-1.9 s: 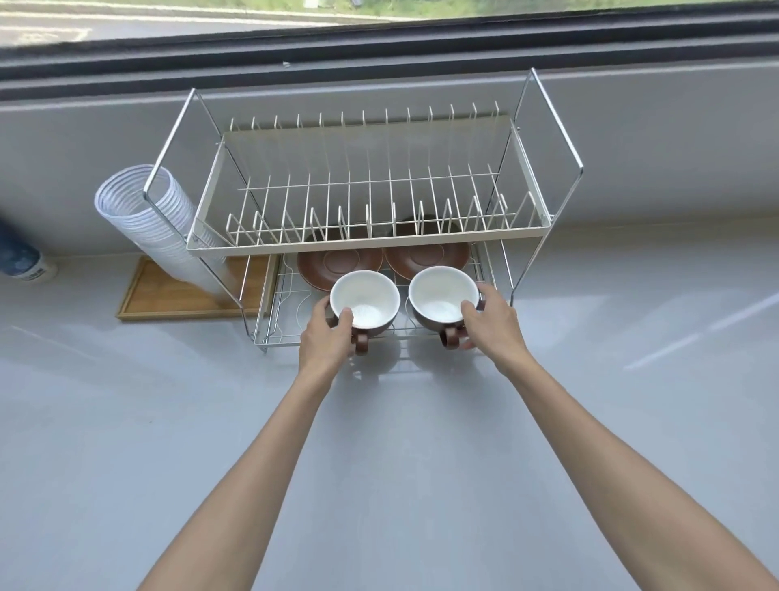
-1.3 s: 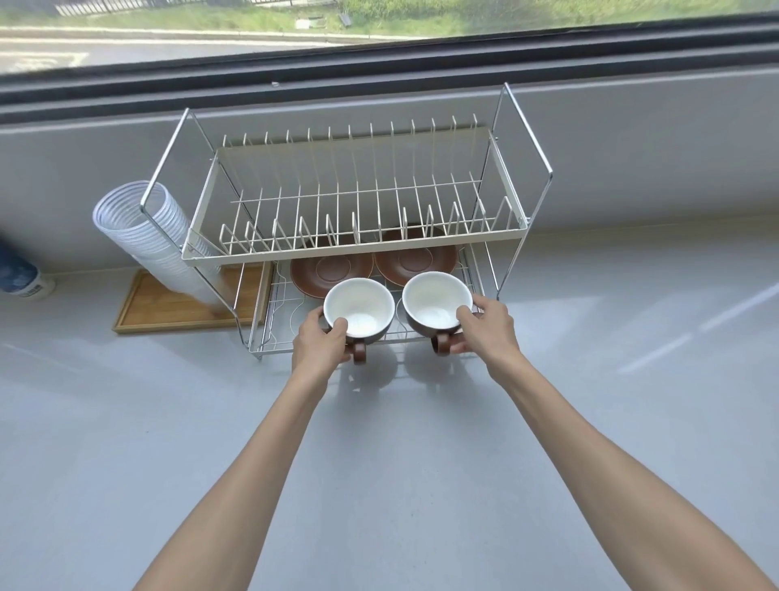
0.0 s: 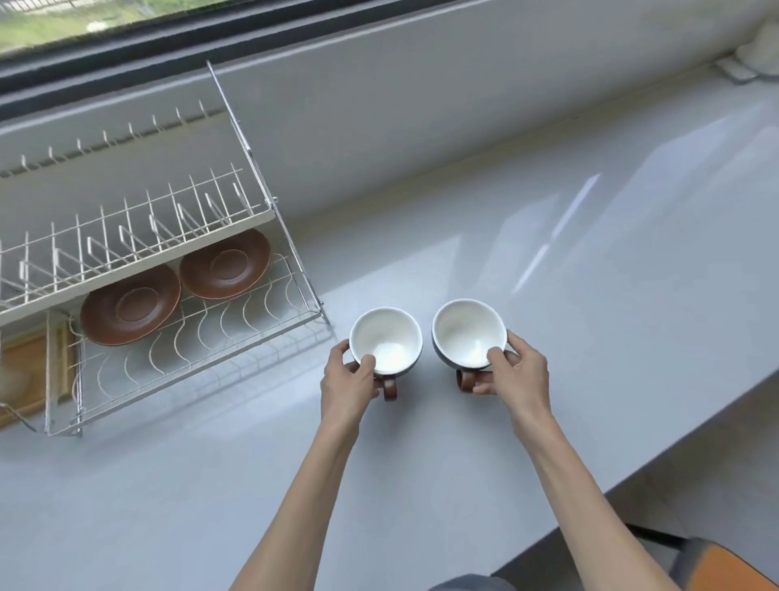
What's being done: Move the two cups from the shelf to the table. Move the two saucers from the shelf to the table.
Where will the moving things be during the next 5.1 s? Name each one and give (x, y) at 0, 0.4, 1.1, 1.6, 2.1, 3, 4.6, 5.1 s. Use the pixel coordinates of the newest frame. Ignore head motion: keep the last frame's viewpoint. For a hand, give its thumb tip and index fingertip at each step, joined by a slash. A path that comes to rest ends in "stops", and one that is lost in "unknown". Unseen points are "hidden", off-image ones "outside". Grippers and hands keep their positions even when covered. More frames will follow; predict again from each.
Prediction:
brown cup with white inside: (386, 342) (402, 324) (400, 328) (399, 330) (395, 337) stops
brown cup with white inside: (469, 335) (476, 319) stops
brown saucer: (226, 263) (226, 263) (226, 263) (226, 263) (226, 263) (226, 263) (220, 259) (229, 289)
left hand: (366, 360)/(354, 340) (384, 341)/(372, 322) (381, 347)/(372, 325) (382, 348)/(373, 328) (352, 371)/(349, 347) (146, 361)/(142, 333) (197, 260)/(174, 260) (205, 283)/(170, 272)
right hand: (496, 362)/(486, 331) (501, 341)/(493, 314) (496, 343)/(491, 314) (495, 339)/(491, 318) (461, 338)/(467, 334) (242, 316)/(247, 299) (254, 283)/(269, 272) (257, 264)/(270, 264)

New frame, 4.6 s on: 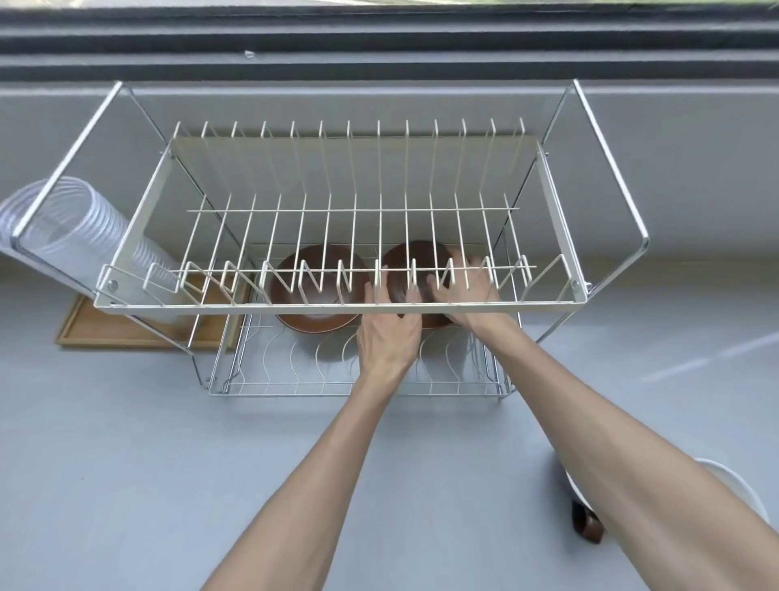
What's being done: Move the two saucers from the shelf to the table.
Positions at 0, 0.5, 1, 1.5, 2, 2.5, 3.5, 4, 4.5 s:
brown saucer: (422, 283) (424, 324) (420, 370) (424, 458) (463, 577) outside outside stops
left hand: (413, 284)/(381, 267) (416, 318)/(380, 285) (402, 370)/(358, 330) (410, 460)/(387, 411) (452, 579)/(434, 511) outside/(561, 586) outside outside (436, 577)/(432, 505)
right hand: (441, 320)/(453, 309) (456, 303)/(463, 305) (473, 346)/(472, 342) (489, 447)/(474, 422) (528, 577)/(518, 545) outside outside outside (484, 551)/(493, 486)

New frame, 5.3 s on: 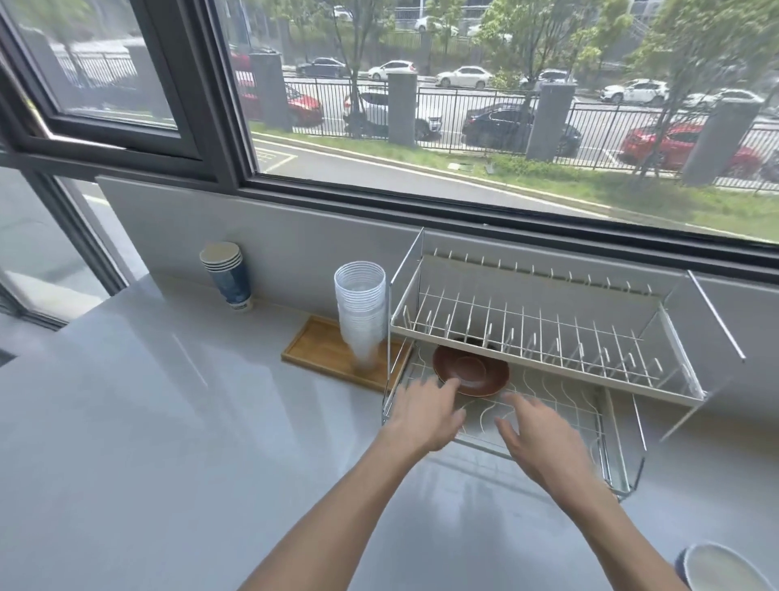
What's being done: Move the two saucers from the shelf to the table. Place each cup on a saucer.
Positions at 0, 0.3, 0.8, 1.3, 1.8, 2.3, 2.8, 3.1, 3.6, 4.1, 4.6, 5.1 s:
brown saucer: (471, 367) (471, 367) (471, 367) (472, 367) (478, 377) (489, 407) (516, 476) (541, 541) outside outside outside outside
left hand: (461, 408)/(451, 381) (464, 375)/(453, 358) (460, 364)/(449, 342) (459, 359)/(441, 342) (472, 362)/(453, 345) (465, 391)/(463, 366) (500, 449)/(492, 425) (523, 509)/(518, 488) outside/(569, 590) outside outside outside
right hand: (500, 411)/(500, 393) (495, 388)/(502, 371) (491, 376)/(500, 359) (485, 367)/(502, 353) (495, 372)/(509, 373) (527, 408)/(530, 393) (561, 480)/(565, 460) (591, 550)/(599, 531) outside outside outside outside

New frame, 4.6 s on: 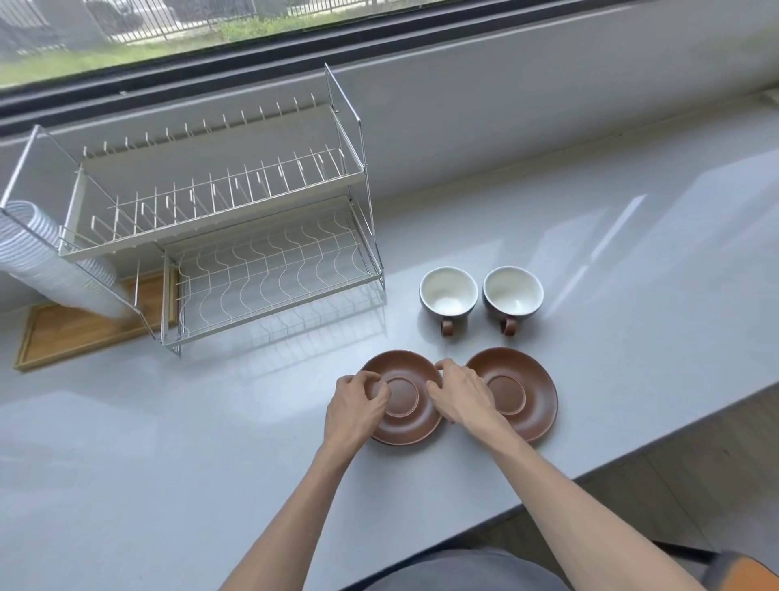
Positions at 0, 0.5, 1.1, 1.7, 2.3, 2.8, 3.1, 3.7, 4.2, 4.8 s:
brown cup with white inside: (512, 295) (512, 295) (512, 295) (512, 295) (520, 296) (525, 323) (520, 360) (514, 390) stops
left hand: (386, 383)/(380, 376) (421, 367)/(408, 353) (508, 312)/(494, 287) (517, 297)/(505, 275) (519, 300)/(510, 272) (498, 316)/(499, 306) (491, 355)/(496, 337) (478, 383)/(492, 381) (479, 372)/(489, 363) (433, 323)/(431, 318)
right hand: (433, 381)/(441, 369) (451, 364)/(455, 352) (535, 304)/(549, 284) (539, 291)/(549, 276) (551, 307)/(544, 294) (564, 334)/(554, 313) (558, 374)/(548, 350) (556, 409)/(539, 381) (555, 391)/(545, 372) (495, 316)/(500, 292)

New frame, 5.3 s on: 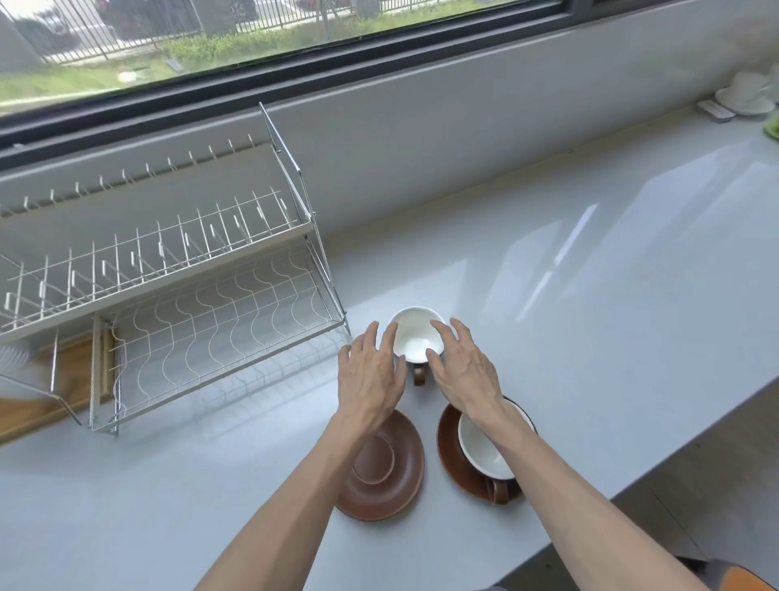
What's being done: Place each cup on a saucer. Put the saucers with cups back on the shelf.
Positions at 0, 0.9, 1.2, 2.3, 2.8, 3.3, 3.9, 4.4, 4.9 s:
brown cup with white inside: (417, 336) (416, 342) (408, 349) (368, 453) (367, 458) (369, 454) (368, 456) (361, 452) (312, 405)
brown saucer: (374, 463) (374, 463) (374, 463) (374, 463) (374, 463) (374, 463) (372, 464) (366, 462) (323, 418)
left hand: (402, 355)/(393, 321) (389, 353)/(391, 328) (380, 364)/(383, 336) (340, 462)/(339, 433) (340, 470)/(338, 439) (339, 465)/(336, 440) (328, 446)/(328, 438) (325, 449)/(326, 445) (275, 405)/(278, 406)
right hand: (432, 348)/(437, 321) (450, 345)/(444, 322) (442, 351)/(435, 327) (396, 457)/(387, 423) (397, 464)/(391, 428) (400, 451)/(395, 425) (393, 422)/(395, 425) (384, 414)/(384, 433) (339, 365)/(342, 392)

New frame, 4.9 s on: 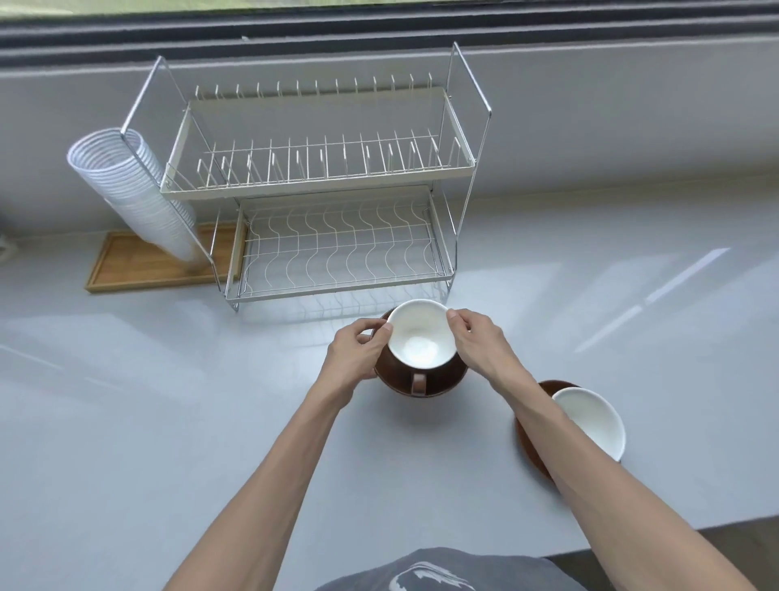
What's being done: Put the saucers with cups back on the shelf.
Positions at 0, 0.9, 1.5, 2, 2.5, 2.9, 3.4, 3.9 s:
brown cup with white inside: (421, 336) (388, 230) (385, 218) stops
brown cup with white inside: (587, 426) (587, 426) (587, 426) (587, 426) (587, 426) (587, 426) (587, 426) (569, 424)
brown saucer: (421, 353) (389, 255) (387, 241) (387, 235) stops
left hand: (391, 325)/(392, 326) (360, 218)/(361, 221) (366, 215)/(360, 214) (368, 212)/(368, 228) (381, 271)/(379, 258) (487, 326)/(488, 295) (564, 405)/(554, 367) (574, 419)/(559, 391)
right hand: (453, 310)/(451, 334) (414, 209)/(408, 229) (408, 196)/(406, 210) (406, 208)/(412, 217) (430, 260)/(437, 249) (527, 328)/(547, 297) (607, 409)/(631, 392) (616, 420)/(620, 416)

